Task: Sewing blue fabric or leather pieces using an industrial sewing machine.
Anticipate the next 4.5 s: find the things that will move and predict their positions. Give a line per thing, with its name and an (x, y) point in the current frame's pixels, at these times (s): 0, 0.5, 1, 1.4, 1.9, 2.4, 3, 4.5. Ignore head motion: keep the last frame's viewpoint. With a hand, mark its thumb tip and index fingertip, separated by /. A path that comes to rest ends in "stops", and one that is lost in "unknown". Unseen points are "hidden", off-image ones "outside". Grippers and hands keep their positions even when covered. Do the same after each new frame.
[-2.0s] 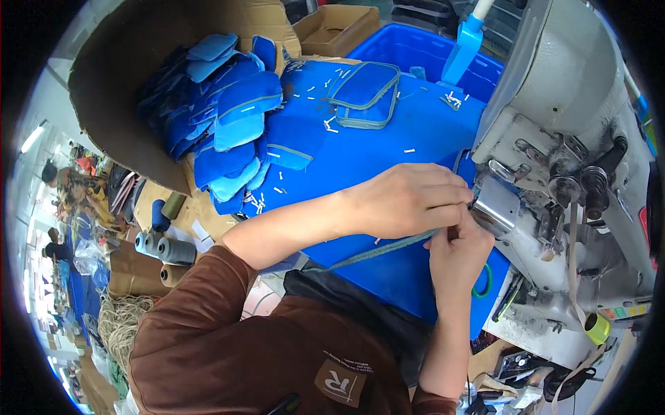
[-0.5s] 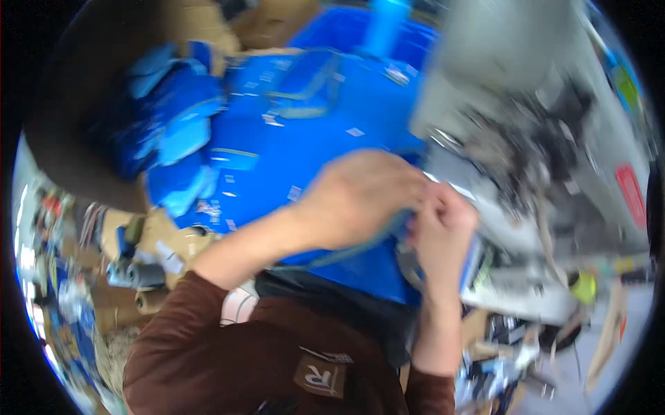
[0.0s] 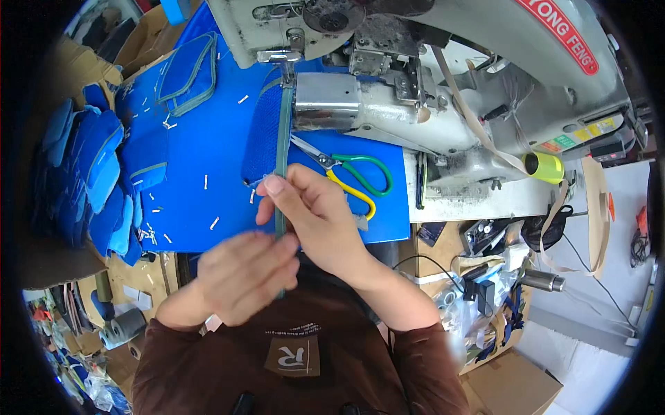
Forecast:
blue mesh panel with grey trim: (266, 130) (266, 130) (277, 118) (282, 109) (282, 110) (277, 97) (273, 89) (281, 144)
grey binding tape: (281, 202) (265, 208) (259, 226) (275, 200) (275, 206) (267, 201) (264, 198) (255, 197)
left hand: (288, 270)/(288, 257) (250, 215)/(232, 182) (284, 145)/(285, 124) (292, 151)/(293, 134) (292, 160)/(292, 138) (291, 148)/(295, 125) (283, 136)/(292, 116) (280, 138)/(288, 117)
right hand: (276, 176)/(263, 195) (254, 258)/(243, 259) (244, 331)/(233, 317) (314, 198)/(315, 184) (304, 146)/(306, 159) (303, 127)/(305, 138) (292, 133)/(291, 142) (297, 126)/(295, 140)

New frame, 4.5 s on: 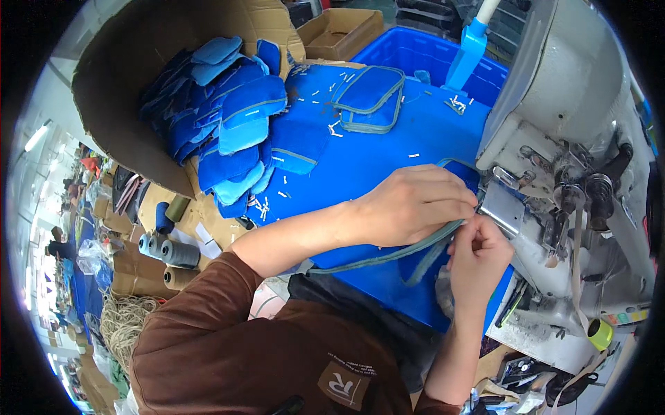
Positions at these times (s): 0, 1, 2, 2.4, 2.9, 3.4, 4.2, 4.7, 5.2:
blue mesh panel with grey trim: (442, 223) (445, 225) (451, 214) (452, 213) (447, 212) (445, 214) (447, 222) (446, 219) (447, 216)
grey binding tape: (400, 253) (403, 259) (429, 257) (440, 254) (449, 239) (432, 231) (445, 201) (447, 205) (449, 209)
green and yellow handled scissors: hidden hidden hidden (513, 314) (512, 293) (510, 305) (462, 306) (464, 305) (470, 281)
left hand: (448, 221)/(467, 212) (451, 227)/(469, 216) (469, 225)/(467, 239) (467, 231)/(466, 245) (464, 233)/(463, 247) (448, 236)/(444, 240) (473, 213)/(467, 230) (474, 216)/(466, 236) (474, 219)/(464, 237)
right hand: (461, 217)/(453, 227) (466, 224)/(461, 244) (466, 292)/(485, 264) (488, 329)/(502, 319) (493, 317)/(513, 303) (474, 318)/(500, 310) (475, 327)/(435, 327) (481, 325)/(433, 326) (497, 296)/(436, 302)

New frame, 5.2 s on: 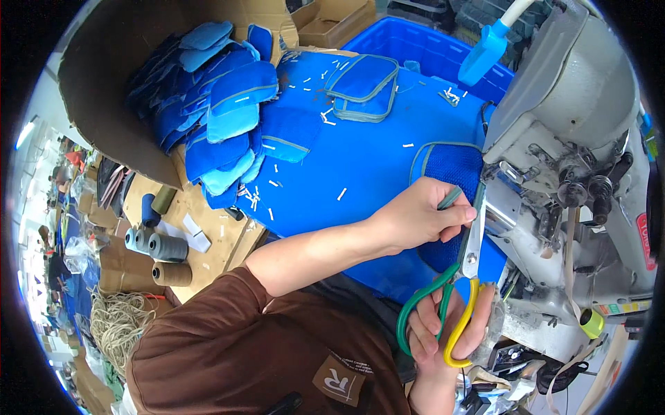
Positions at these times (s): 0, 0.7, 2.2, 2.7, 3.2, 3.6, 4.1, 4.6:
grey binding tape: (449, 199) (462, 191) (464, 181) (460, 189) (462, 185) (463, 182) (451, 197) (323, 245)
green and yellow handled scissors: (468, 270) (496, 293) (524, 259) (517, 256) (516, 273) (465, 295) (462, 291) (457, 284)
left hand: (473, 209)/(464, 227) (467, 206)/(457, 203) (473, 219)/(476, 188) (474, 216)/(461, 194) (450, 206)/(445, 199) (470, 203)/(467, 183) (465, 206)/(448, 218) (460, 209)/(487, 196)
right hand: (496, 285)/(439, 291) (500, 307)/(493, 312) (517, 289)/(538, 268) (508, 286)/(528, 271) (504, 304)/(520, 288) (466, 320)/(478, 306) (464, 215)/(485, 194) (474, 229)/(484, 231)

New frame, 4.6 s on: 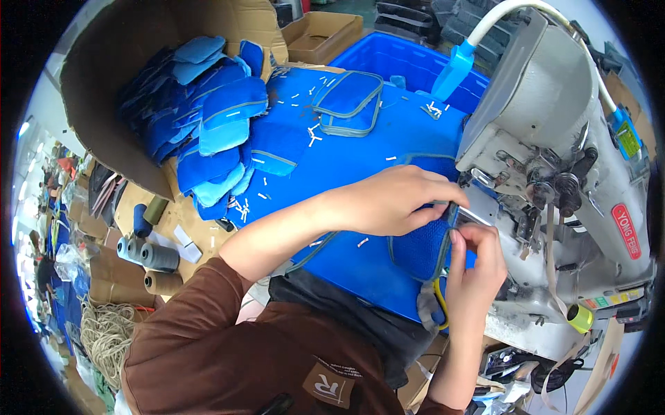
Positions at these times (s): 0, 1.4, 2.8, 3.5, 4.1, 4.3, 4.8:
grey binding tape: (312, 252) (429, 191) (430, 185) (429, 192) (434, 181) (436, 187) (433, 190)
left hand: (440, 216)/(466, 203) (448, 209)/(449, 190) (448, 210)/(442, 216) (444, 209)/(438, 207) (448, 205)/(443, 216) (450, 211)/(442, 223) (449, 214)/(441, 225)
right hand: (455, 235)/(464, 236) (456, 219)/(449, 223) (456, 210)/(444, 228) (451, 212)/(443, 226) (454, 212)/(443, 223) stops

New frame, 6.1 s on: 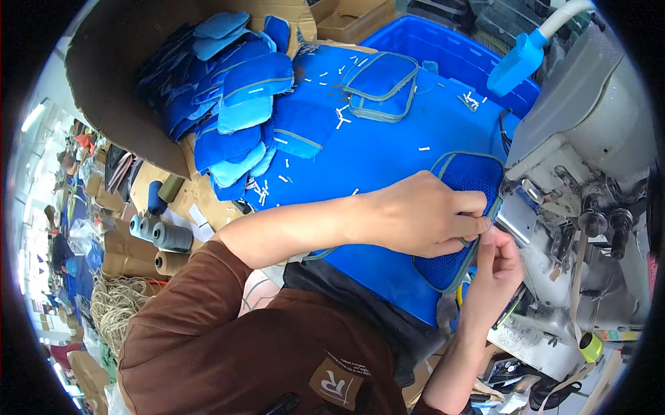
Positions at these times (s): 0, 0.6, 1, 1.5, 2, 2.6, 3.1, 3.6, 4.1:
blue mesh panel with grey trim: (459, 218) (463, 220) (463, 209) (470, 193) (474, 177) (473, 186) (471, 196) (439, 202) (395, 143)
grey binding tape: (320, 254) (315, 257) (313, 252) hidden hidden hidden hidden hidden (293, 233)
green and yellow handled scissors: (460, 294) (460, 294) (460, 294) (460, 294) (460, 294) (459, 280) (451, 280) (449, 282) (450, 250)
left hand: (454, 240)/(479, 229) (460, 235)/(485, 222) (469, 228)/(491, 212) (458, 235)/(490, 223) (467, 223)/(485, 211) (468, 240)/(483, 190) (461, 221)/(480, 189) (395, 230)/(425, 196) (369, 134)/(377, 116)
right hand: (483, 231)/(479, 227) (477, 235)/(478, 224) (486, 226)/(485, 214) (478, 235)/(468, 257) (488, 217)/(477, 237) (454, 309)/(475, 289) (439, 301)/(463, 293) (435, 302)/(465, 292) (439, 269)/(463, 264)

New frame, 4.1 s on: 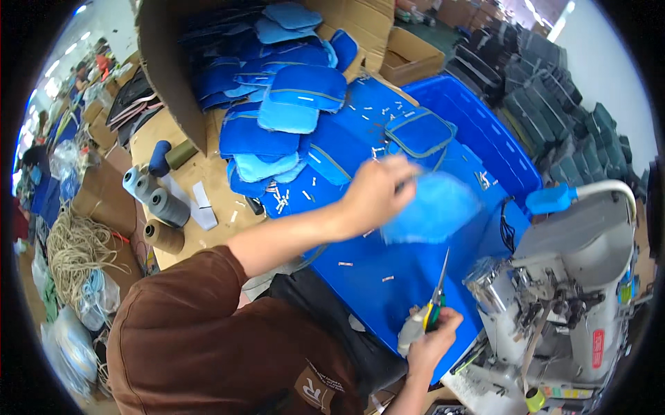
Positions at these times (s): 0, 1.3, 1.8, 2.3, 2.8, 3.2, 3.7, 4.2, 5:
blue mesh panel with grey trim: (431, 207) (388, 126) (398, 125) (396, 117) stops
grey binding tape: (315, 254) (412, 283) (441, 286) (448, 283) (432, 320) (426, 307) (421, 304) (450, 340) (434, 321)
green and yellow handled scissors: (435, 301) (457, 312) stops
blue mesh panel with grey stripe: (306, 89) (306, 89) (306, 89) (306, 89) (306, 89) (302, 87) (352, 94) (382, 253) (390, 298)
left hand: (411, 191)/(423, 179) (433, 261)/(430, 280) (388, 157)/(392, 131) (417, 172)/(412, 169) (451, 296)/(442, 306) (337, 126)/(339, 109) (322, 98)/(335, 87) (397, 247)/(411, 228) (432, 309)/(436, 304)
right hand: (420, 314)/(441, 314) (412, 309)/(410, 310) (421, 318)/(418, 314) (433, 307)/(429, 306) (425, 324)/(421, 325) (420, 313)/(413, 316) (413, 314)/(410, 313) (446, 346)/(442, 342) (434, 328)/(441, 330)

